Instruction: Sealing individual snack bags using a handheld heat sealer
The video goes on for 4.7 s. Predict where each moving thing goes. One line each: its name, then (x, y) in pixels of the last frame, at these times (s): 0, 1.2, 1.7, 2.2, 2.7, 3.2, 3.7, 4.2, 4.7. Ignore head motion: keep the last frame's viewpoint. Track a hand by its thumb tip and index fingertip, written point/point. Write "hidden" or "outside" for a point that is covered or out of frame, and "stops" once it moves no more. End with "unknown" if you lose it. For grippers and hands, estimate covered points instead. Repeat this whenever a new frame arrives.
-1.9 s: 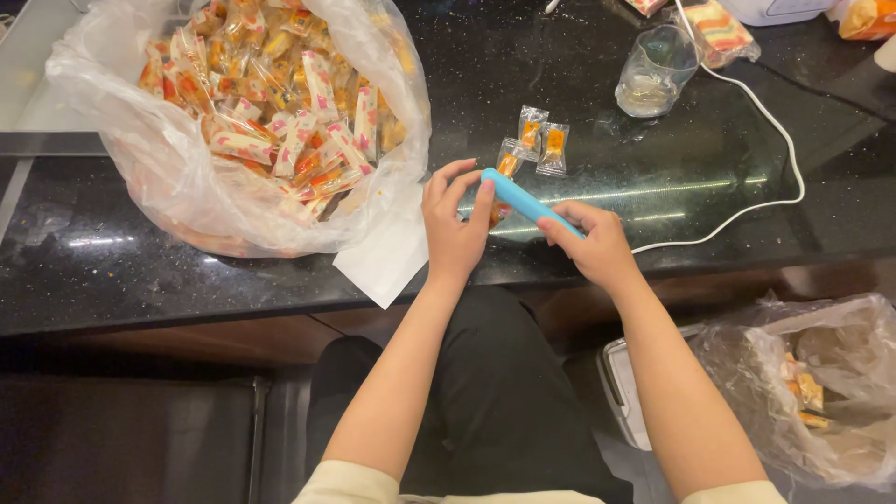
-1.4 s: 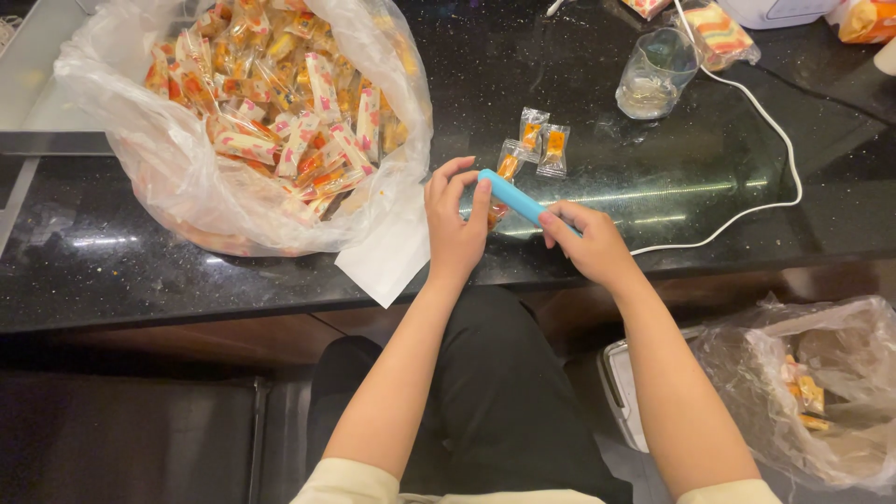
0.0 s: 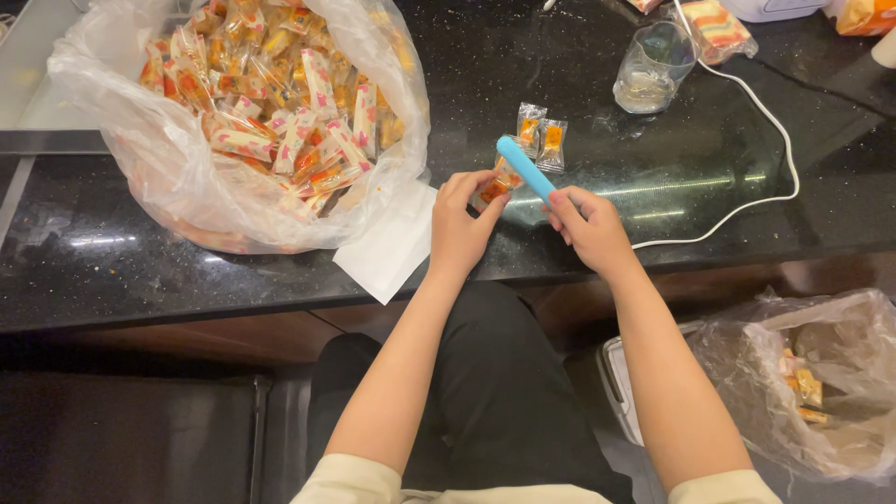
right hand: (551, 190)/(551, 224) (552, 188)/(552, 224) (553, 185)/(552, 219) (543, 178)/(548, 207) (541, 178)/(547, 203) (542, 182)/(546, 205) (542, 181)/(545, 206) (542, 180)/(548, 208) (546, 179)/(552, 213)

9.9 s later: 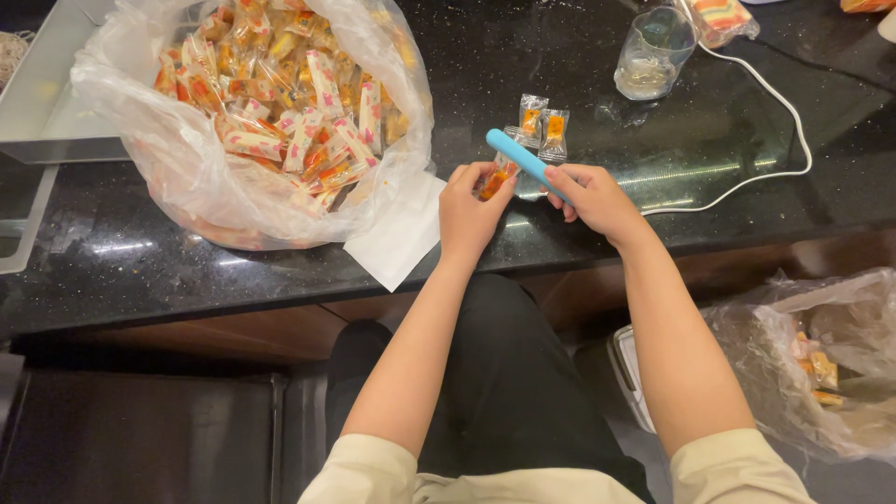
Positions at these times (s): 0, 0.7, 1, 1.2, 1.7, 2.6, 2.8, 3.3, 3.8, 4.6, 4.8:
light blue handheld heat sealer: (536, 167) (535, 167) (536, 168) (536, 168) (535, 168) (536, 168) (537, 167) (587, 139) (586, 138) (649, 166) (649, 166)
orange snack in floral wrapper: (497, 179) (496, 180) (497, 181) (495, 180) (496, 181) (496, 179) (496, 179) (497, 169) (496, 165) stops
right hand: (546, 168)/(552, 200) (546, 168)/(552, 200) (546, 167)/(552, 200) (546, 168)/(553, 200) (545, 169)/(551, 200) (545, 166)/(553, 201) (545, 165)/(554, 200) (610, 137)/(571, 162) (597, 148)/(581, 164) (584, 165)/(600, 141) (503, 192)/(509, 171)

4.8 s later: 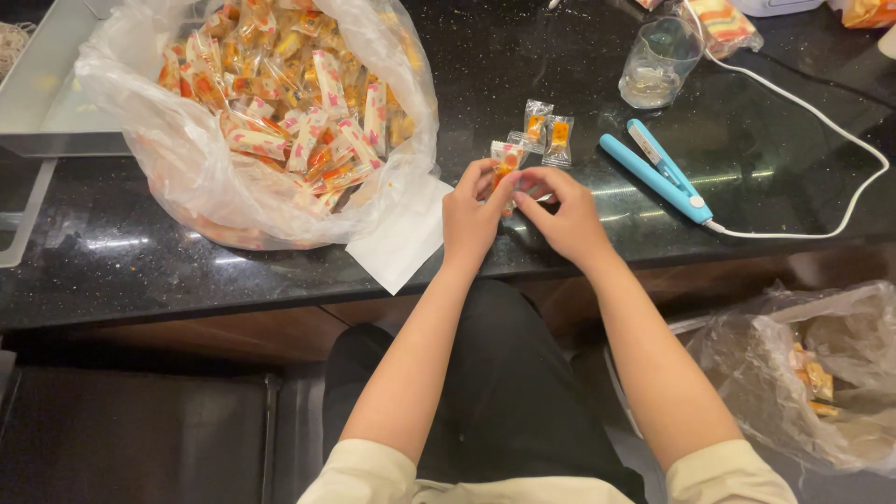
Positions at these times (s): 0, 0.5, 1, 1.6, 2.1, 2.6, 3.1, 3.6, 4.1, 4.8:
orange snack in floral wrapper: (504, 165) (486, 145) (479, 136) stops
left hand: (525, 175)/(507, 164) (475, 166)/(461, 138) (540, 208)/(530, 153) (399, 397)/(434, 359) (346, 180)/(349, 165) (318, 145)/(298, 131) (486, 184)/(488, 182) (501, 194)/(501, 192) (500, 193)/(503, 186) (493, 186)/(491, 183)
right hand: (511, 197)/(517, 177) (519, 171)/(515, 172) (492, 206)/(503, 204) (505, 188)/(502, 187) (502, 184)/(510, 191) (496, 182)/(513, 192) (511, 174)/(511, 184) (501, 177)/(508, 189) (525, 157)/(516, 178) (521, 157)/(515, 164)

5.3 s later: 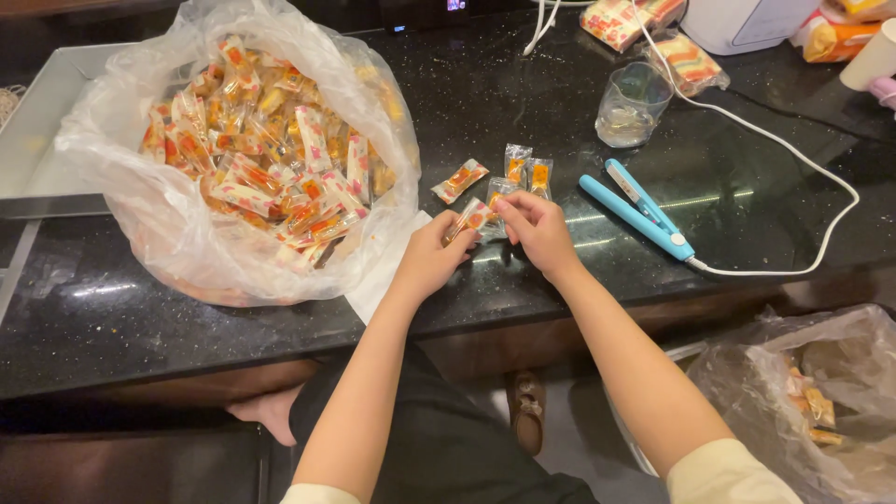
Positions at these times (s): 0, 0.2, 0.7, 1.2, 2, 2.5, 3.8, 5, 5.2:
light blue handheld heat sealer: (638, 211) (638, 211) (638, 211) (638, 211) (638, 211) (638, 211) (638, 211) (636, 191) (631, 190)
orange snack in floral wrapper: (469, 221) (470, 204) (475, 209) (474, 210) (471, 209) (474, 209) (457, 206) (455, 203) (461, 197)
left hand: (474, 233)/(473, 232) (473, 217)/(474, 218) (477, 220)/(475, 215) (477, 220)/(474, 217) (477, 220)/(473, 217) (476, 221)/(473, 215) (467, 210)/(467, 222) (467, 210)/(472, 217) (467, 206)/(469, 206)
right hand: (497, 202)/(490, 208) (504, 198)/(496, 202) (510, 196)/(499, 200) (506, 195)/(495, 203) (509, 192)/(498, 199) (509, 190)/(499, 198) (650, 202)/(672, 199) (626, 216)/(660, 208) (618, 216)/(654, 201)

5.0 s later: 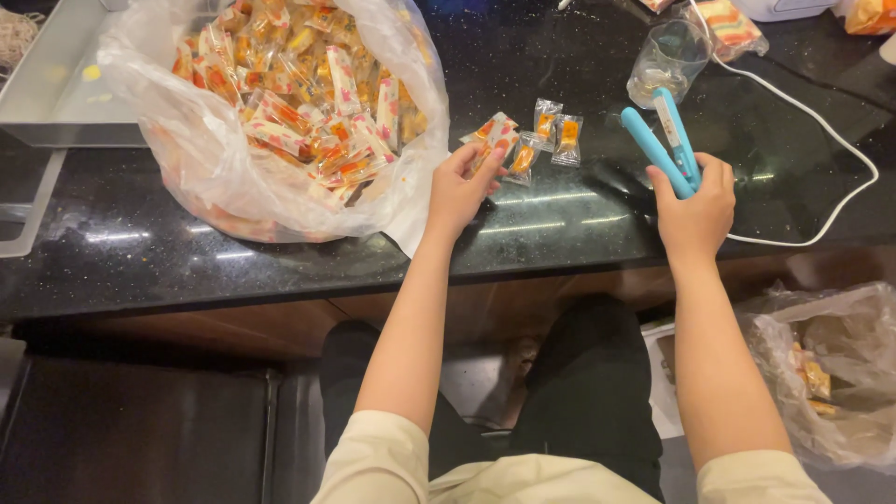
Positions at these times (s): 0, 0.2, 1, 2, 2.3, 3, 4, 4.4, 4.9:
light blue handheld heat sealer: (666, 146) (663, 143) (556, 164) (548, 173) (550, 174) (551, 175) (562, 169) stops
orange snack in floral wrapper: (489, 144) (494, 139) (509, 160) (507, 168) (505, 174) (503, 177) (512, 162) stops
left hand: (501, 151)/(504, 160) (501, 148)/(501, 149) (517, 165)/(513, 171) (523, 173)/(519, 182) (518, 178)/(513, 180) (518, 182)/(510, 189) (525, 328)/(523, 307) (411, 288)/(403, 268) (490, 217)/(489, 199)
right hand: (654, 170)/(689, 164) (647, 169)/(685, 155) (559, 169)/(551, 184) (551, 176)/(544, 191) (552, 181)/(544, 193) (553, 182)/(546, 194) (563, 176)/(558, 201) (562, 179)/(552, 193) (566, 173)/(558, 191)

